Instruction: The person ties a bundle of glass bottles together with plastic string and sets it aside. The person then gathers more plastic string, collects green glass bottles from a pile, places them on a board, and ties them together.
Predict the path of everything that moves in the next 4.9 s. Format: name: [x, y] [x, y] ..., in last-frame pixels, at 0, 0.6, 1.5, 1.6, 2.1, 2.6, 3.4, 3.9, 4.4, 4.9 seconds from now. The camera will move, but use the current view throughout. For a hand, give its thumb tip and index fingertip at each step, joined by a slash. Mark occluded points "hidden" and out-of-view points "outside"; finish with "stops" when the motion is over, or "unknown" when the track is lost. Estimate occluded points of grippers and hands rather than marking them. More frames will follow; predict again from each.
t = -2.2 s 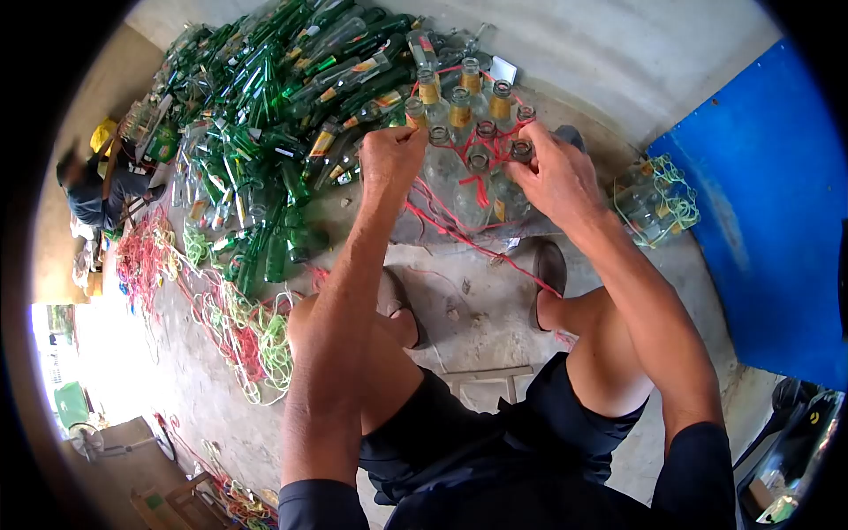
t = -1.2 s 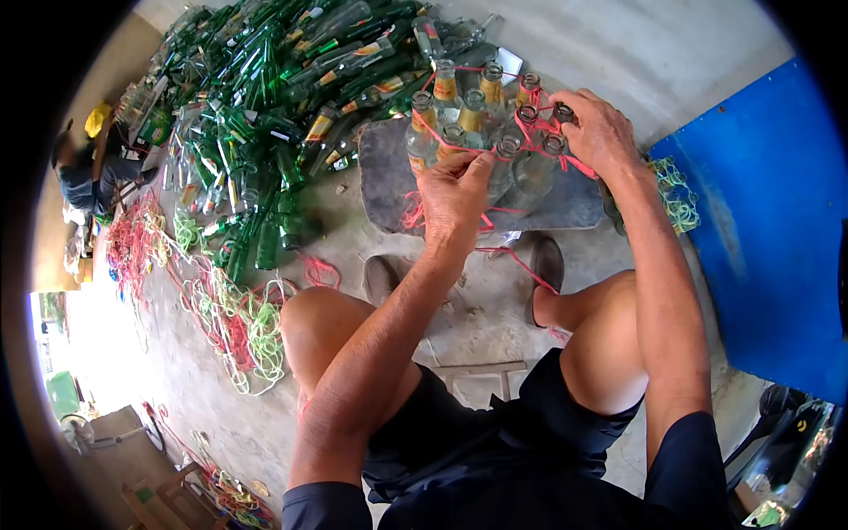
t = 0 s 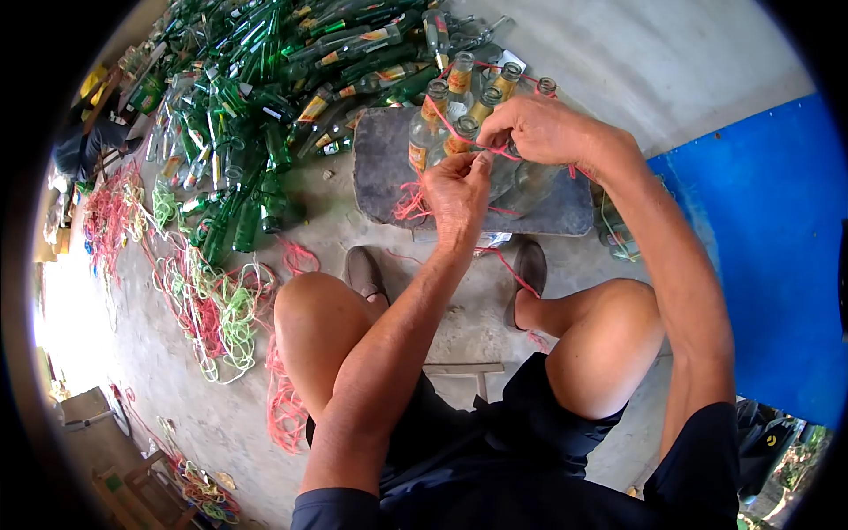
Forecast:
bundle of clear glass bottles: [488, 130] [485, 133] [494, 133] [495, 132] [495, 131] [494, 132] [494, 133] [493, 136] [493, 139] [504, 140]
red plastic string: [482, 148] [486, 147] [512, 139] [515, 137] [518, 133] [516, 135] [509, 138] [502, 140] [491, 144] [489, 138]
left hand: [485, 155]/[483, 160] [483, 150]/[480, 165] [496, 145]/[497, 163] [496, 146]/[498, 162] [498, 145]/[501, 161] [498, 146]/[498, 162] [495, 150]/[498, 164] [479, 155]/[477, 162] [472, 148]/[465, 151] [482, 113]/[464, 114]
right hand: [523, 137]/[490, 144] [531, 138]/[501, 146] [559, 116]/[572, 114] [560, 113]/[572, 114] [561, 108]/[569, 113] [561, 107]/[565, 107] [555, 110]/[552, 107] [548, 118]/[551, 107] [514, 152]/[524, 137] [519, 154]/[526, 137]

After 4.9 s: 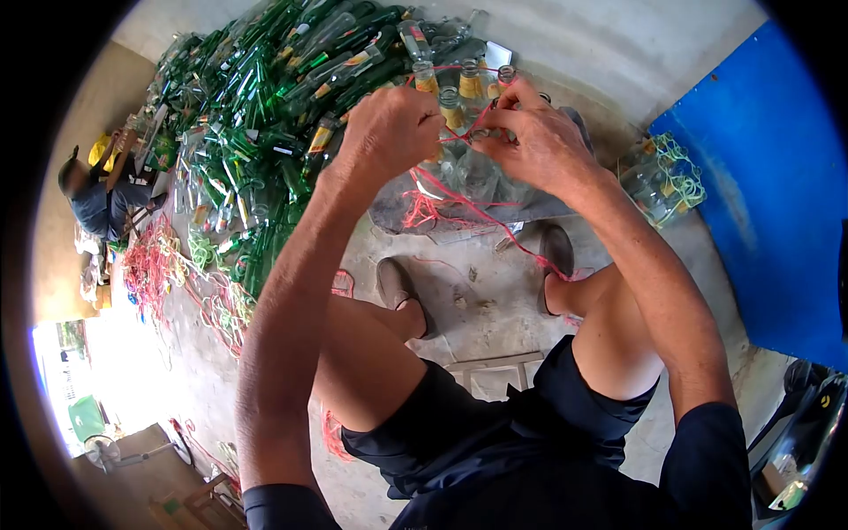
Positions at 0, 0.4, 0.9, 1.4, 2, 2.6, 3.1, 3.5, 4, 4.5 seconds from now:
bundle of clear glass bottles: [466, 135] [465, 134] [465, 136] [457, 139] [440, 144] [452, 139] [456, 139] [453, 138] [463, 134] [466, 133]
red plastic string: [450, 138] [447, 135] [443, 138] [435, 142] [420, 143] [420, 137] [425, 137] [424, 131] [435, 116] [436, 113]
left hand: [436, 117]/[423, 121] [426, 114]/[418, 119] [408, 127]/[404, 124] [408, 139]/[408, 139] [407, 143]/[407, 148] [413, 136]/[414, 140] [417, 123]/[424, 128] stops
right hand: [483, 145]/[487, 127] [485, 143]/[484, 124] [482, 147]/[489, 133] [479, 147]/[491, 133] [460, 120]/[455, 103] [442, 114]/[418, 128] [448, 113]/[424, 123] [446, 110]/[450, 103] [467, 82]/[481, 78] [464, 76]/[474, 74]

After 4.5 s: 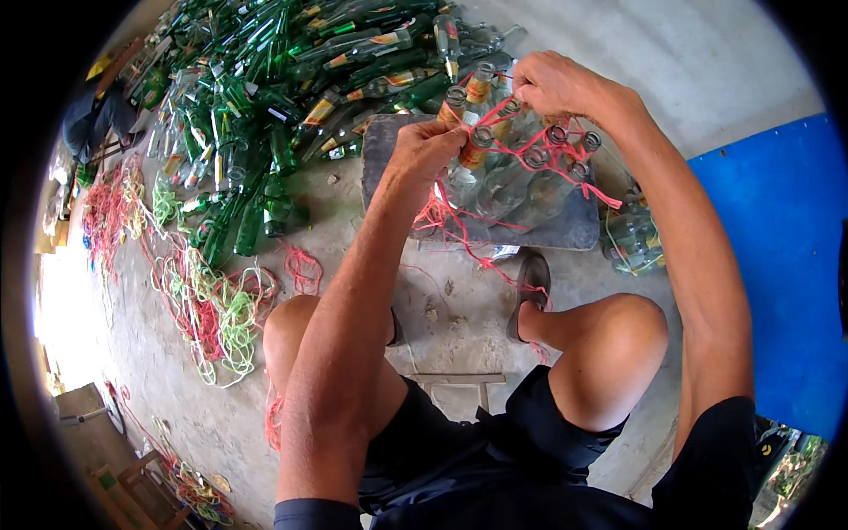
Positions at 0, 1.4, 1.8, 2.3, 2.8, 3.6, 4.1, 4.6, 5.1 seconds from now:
red plastic string: [488, 122] [440, 206] [456, 219] [505, 236] [517, 237] [492, 220] [486, 221] [472, 248] [461, 249]
left hand: [466, 129]/[469, 138] [448, 116]/[446, 86] [446, 126]/[445, 102] [479, 167]/[472, 141] [476, 162]/[472, 146] [487, 129]/[479, 125] [480, 128]/[467, 127] [465, 133]/[455, 128] [460, 137]/[460, 147]
right hand: [528, 94]/[535, 95] [520, 170]/[537, 163] [538, 158]/[545, 143] [570, 158]/[566, 139] [568, 160]/[562, 133] [565, 161]/[555, 136] [566, 163]/[558, 138] [569, 164]/[566, 139] [515, 181]/[532, 173]

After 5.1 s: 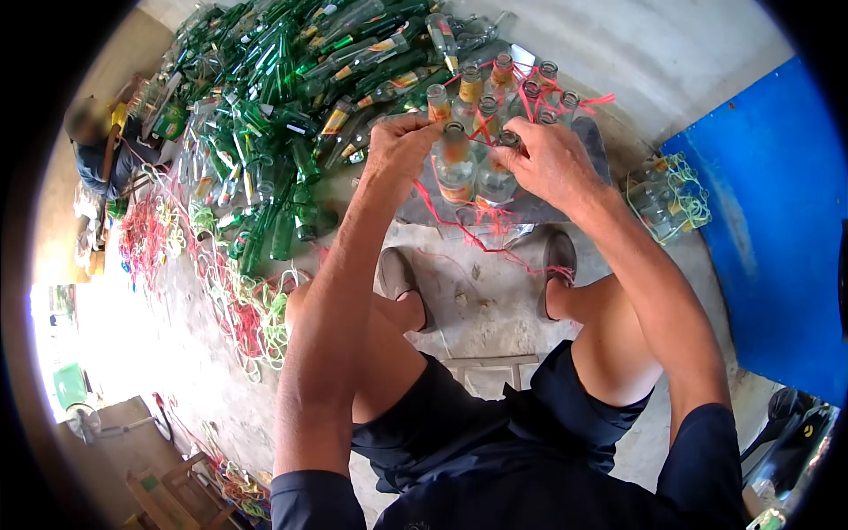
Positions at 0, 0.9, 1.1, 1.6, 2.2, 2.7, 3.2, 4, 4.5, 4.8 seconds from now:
bundle of clear glass bottles: [493, 130] [515, 129] [517, 126] [516, 128] [508, 128] [507, 127] [498, 124] [511, 123] stops
red plastic string: [457, 225] [501, 235] [508, 229] [499, 154] [492, 150] [495, 148] [504, 137] [513, 127] [506, 130] [498, 139]
left hand: [441, 124]/[444, 133] [490, 153]/[496, 155] [502, 153]/[509, 157] [498, 157]/[499, 156] [490, 154]/[491, 155] [490, 145]/[489, 154] [491, 141]/[493, 151] [498, 143]/[505, 151] [494, 143]/[501, 149] [486, 147]/[490, 152]
right hand: [496, 155]/[512, 146] [553, 147]/[553, 124] [556, 138]/[561, 122] [559, 143]/[556, 122] [527, 129]/[504, 131] [531, 131]/[503, 145] [534, 123]/[530, 116] [533, 86]/[536, 84] [528, 95]/[524, 102] [541, 90]/[531, 87]

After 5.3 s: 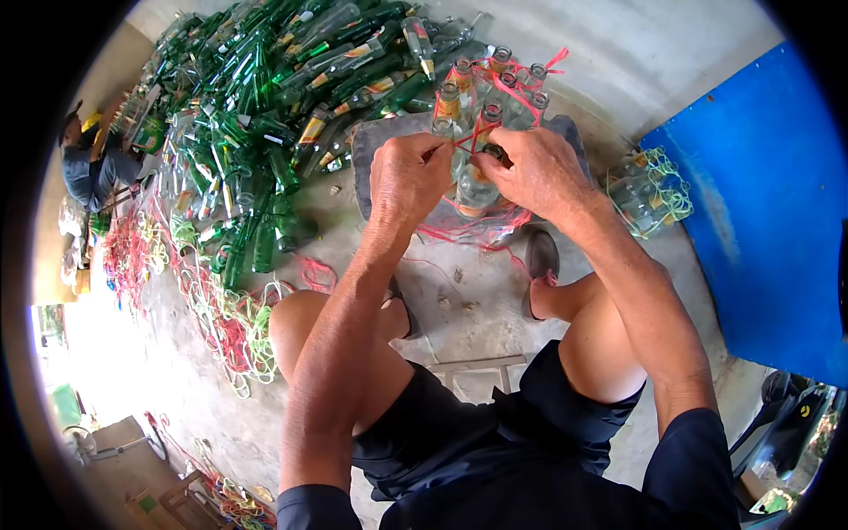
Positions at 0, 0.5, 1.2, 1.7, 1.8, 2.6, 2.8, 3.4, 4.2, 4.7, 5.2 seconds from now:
bundle of clear glass bottles: [488, 130] [490, 129] [490, 124] [488, 127] [489, 127] [470, 132] [473, 136] [471, 135] [460, 134] [451, 137] [445, 128]
red plastic string: [466, 140] [469, 136] [419, 190] [419, 192] [421, 192] [470, 224] [465, 232] [443, 233] [465, 149] [463, 149] [473, 145]
left hand: [447, 147]/[444, 145] [450, 124]/[442, 128] [441, 111]/[438, 108] [437, 117]/[437, 121] [436, 118]/[437, 121] [472, 159]/[472, 157] [474, 158]/[468, 156] [471, 159]/[468, 158] [464, 153]/[462, 151] [460, 148]/[456, 155] [464, 145]/[462, 149]
right hand: [482, 159]/[501, 156] [482, 158]/[500, 156] [487, 159]/[502, 157] [484, 165]/[499, 153] [485, 161]/[502, 151] [534, 135]/[527, 116] [537, 131]/[530, 104] [439, 269]/[447, 282] [498, 131]/[472, 133] [508, 140]/[474, 153] [501, 127]/[495, 121]

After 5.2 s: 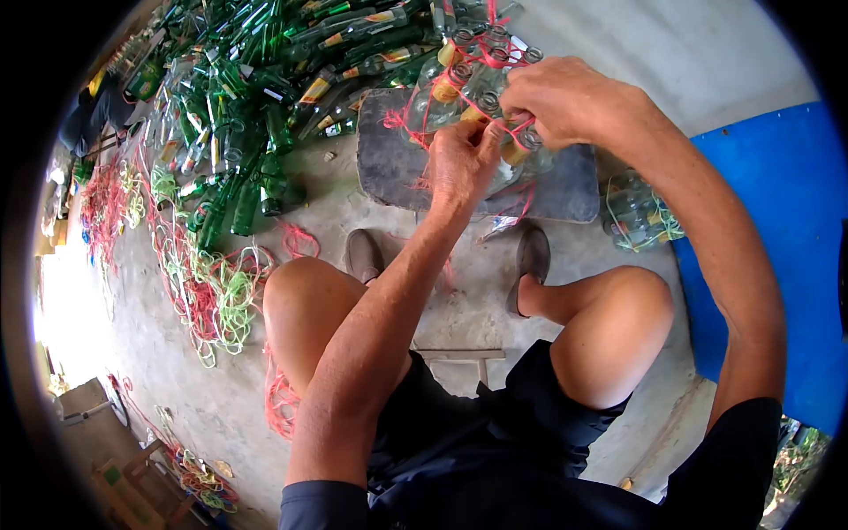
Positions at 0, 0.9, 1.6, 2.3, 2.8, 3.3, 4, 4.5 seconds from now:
bundle of clear glass bottles: [485, 106] [493, 103] [496, 103] [499, 108] [506, 117] [519, 113] [521, 114] [513, 112]
red plastic string: [509, 130] [525, 115] [519, 115] [510, 120] [495, 120] [446, 161] [440, 156] [447, 178]
left hand: [499, 128]/[493, 133] [510, 126]/[513, 136] [510, 125]/[518, 134] [497, 128]/[500, 132] [484, 123]/[479, 125] [498, 88]/[481, 85] [471, 87]/[464, 83] [461, 101]/[455, 97]
right hand: [543, 118]/[538, 111] [554, 82]/[558, 82] [540, 78]/[536, 86] [544, 75]/[538, 73] [520, 135]/[523, 118] [524, 137]/[530, 128] [527, 142]/[531, 132] [520, 143]/[525, 131]

